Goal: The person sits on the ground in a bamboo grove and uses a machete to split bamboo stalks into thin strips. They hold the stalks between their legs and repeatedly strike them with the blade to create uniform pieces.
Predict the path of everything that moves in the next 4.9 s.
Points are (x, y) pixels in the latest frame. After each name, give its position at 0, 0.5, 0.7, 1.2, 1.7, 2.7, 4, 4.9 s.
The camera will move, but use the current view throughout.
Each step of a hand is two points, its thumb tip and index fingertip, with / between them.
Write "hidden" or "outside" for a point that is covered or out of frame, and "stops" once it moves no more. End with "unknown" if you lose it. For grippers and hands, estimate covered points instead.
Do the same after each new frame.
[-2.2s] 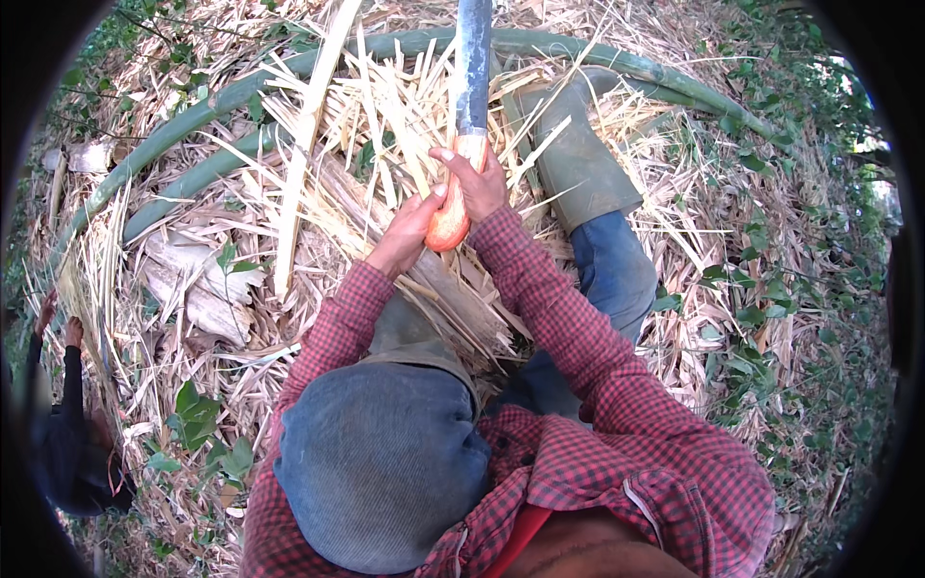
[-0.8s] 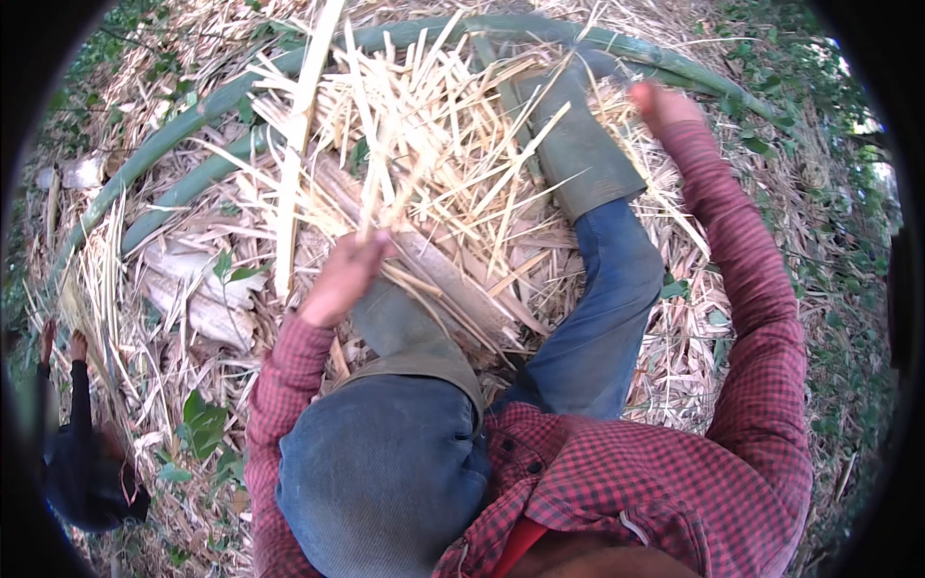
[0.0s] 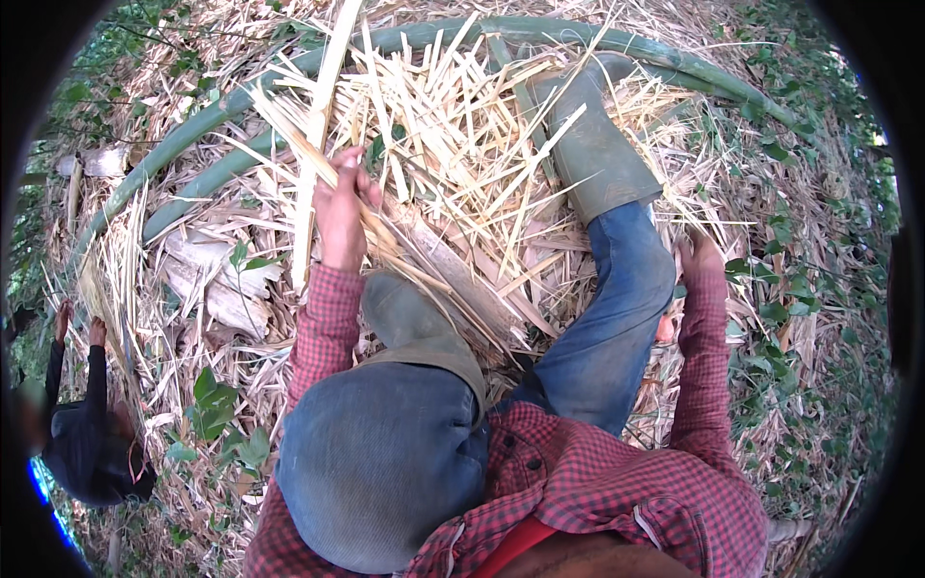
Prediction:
small bunch of thin bamboo strips: (301, 144) (290, 161) (286, 162) (422, 160) (551, 119) (541, 226) (445, 167) hidden
thin green-backed bamboo strip: hidden (416, 170) (430, 181) (408, 185) (548, 135) (543, 230) hidden hidden
left hand: (353, 160)/(359, 150) (293, 185)/(287, 180) (298, 186)/(290, 183) (410, 220)/(394, 197) (307, 187)/(286, 172) (304, 226)/(279, 213) (313, 198)/(308, 184) (287, 266)/(259, 257)
right hand: (677, 239)/(693, 230) (420, 191)/(433, 170) (449, 206)/(453, 189) (421, 213)/(419, 197) (544, 142)/(524, 153) (567, 260)/(557, 234) (480, 149)/(487, 116) (639, 326)/(654, 314)

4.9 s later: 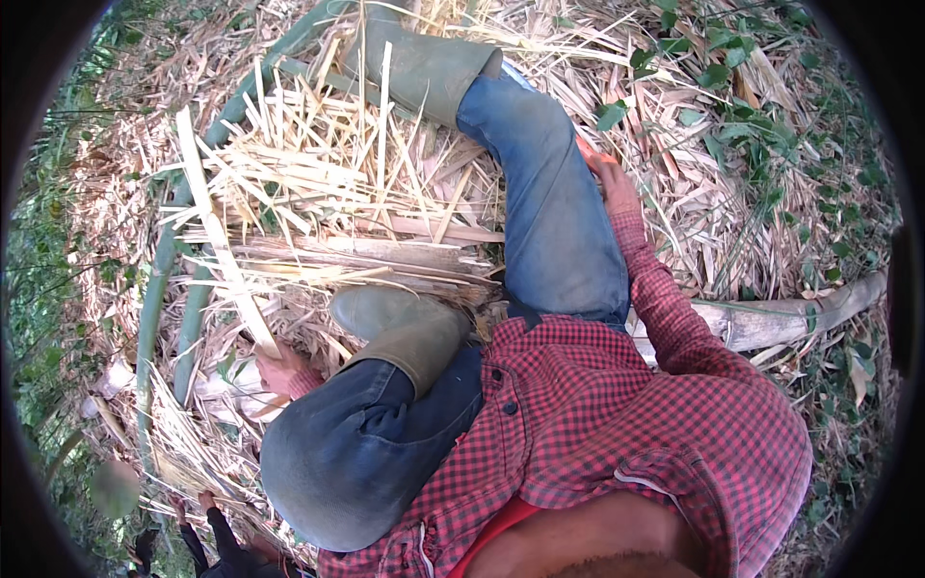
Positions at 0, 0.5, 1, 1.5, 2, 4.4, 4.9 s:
machete with orange handle: (542, 101) (525, 80) (527, 73) (704, 12) outside (447, 65) (436, 84)
long green bamboo slat with pale inside: (214, 231) (184, 254) (182, 275) (81, 405) (151, 74) hidden (119, 395)
left hand: (278, 338)/(256, 347) (223, 368)/(205, 371) (234, 363)/(232, 355) (176, 408)/(168, 402) (276, 210)/(267, 194) unknown
right hand: (591, 179)/(599, 159) (563, 129)/(573, 126) (563, 122)/(569, 128) (643, 39)/(657, 36) (265, 15)/outside (462, 136)/(459, 113) (465, 165)/(462, 149)

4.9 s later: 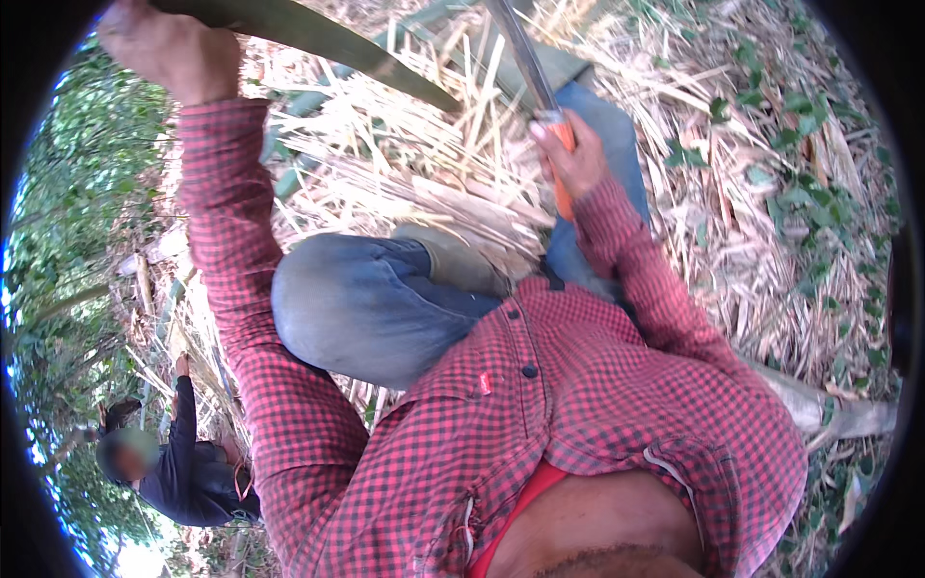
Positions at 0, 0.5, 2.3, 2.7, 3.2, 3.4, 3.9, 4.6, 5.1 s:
machete with orange handle: (530, 72) outside outside hidden outside hidden hidden hidden hidden
long green bamboo slat with pale inside: (332, 40) outside outside outside outside outside outside outside outside
right hand: (534, 128)/(538, 123) (471, 11)/outside unknown

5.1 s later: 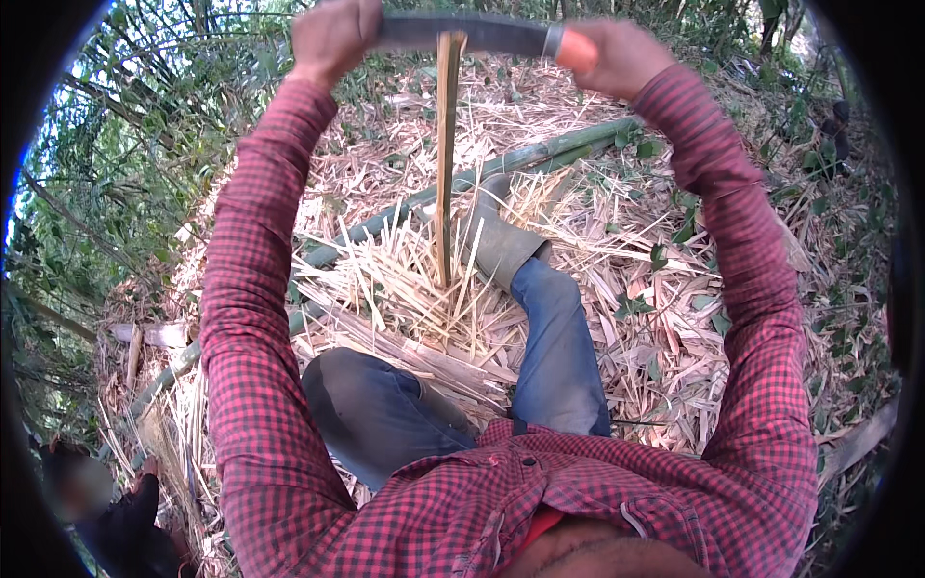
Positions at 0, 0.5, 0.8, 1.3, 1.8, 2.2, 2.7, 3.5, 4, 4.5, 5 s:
machete with orange handle: (499, 36) (453, 130) (441, 131) (422, 132) (412, 196) (394, 228) (392, 231) (382, 234) (359, 246) (371, 248) (377, 256)
long green bamboo slat with pale inside: (445, 159) (412, 183) (404, 205) (382, 204) (354, 219) (358, 234) (350, 225) (328, 234) (337, 229) (334, 232) (337, 240)
left hand: outside/(347, 16) (360, 111)/(353, 135) (326, 83)/(317, 100) (329, 125)/(328, 143) (299, 127)/(305, 109) (284, 124)/(283, 121) (265, 142)/(259, 136) (225, 163)/(242, 163) (219, 171)/(229, 169) (207, 195)/(228, 193) (210, 206)/(236, 210)
right hand: (577, 59)/(564, 38) (507, 149)/(500, 128) (493, 98)/(488, 83) (477, 139)/(473, 121) (451, 220)/(460, 192) (415, 260)/(421, 241) (417, 277)/(422, 254) (427, 249)/(420, 237) (394, 290)/(396, 260) (416, 283)/(410, 259) (439, 290)/(428, 259)

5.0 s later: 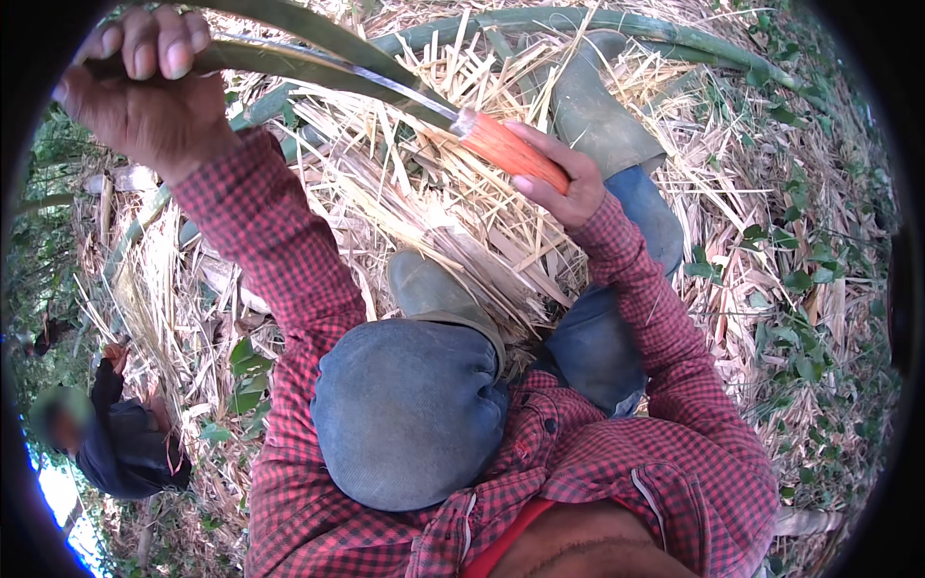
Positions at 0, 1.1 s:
machete with orange handle: (419, 98) (380, 98)
long green bamboo slat with pale inside: (347, 69) (396, 51)
right hand: (515, 185)/(508, 127) (354, 221)/(390, 162)

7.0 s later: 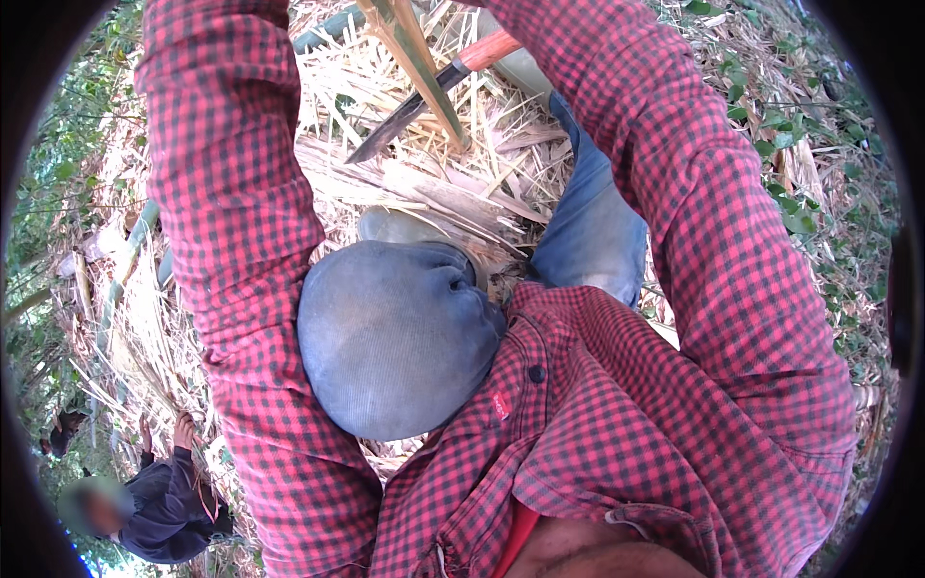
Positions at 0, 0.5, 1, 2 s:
long green bamboo slat with pale inside: hidden hidden (287, 136) (248, 109)
long narrow pale bamboo split: hidden hidden (541, 36) (679, 29)

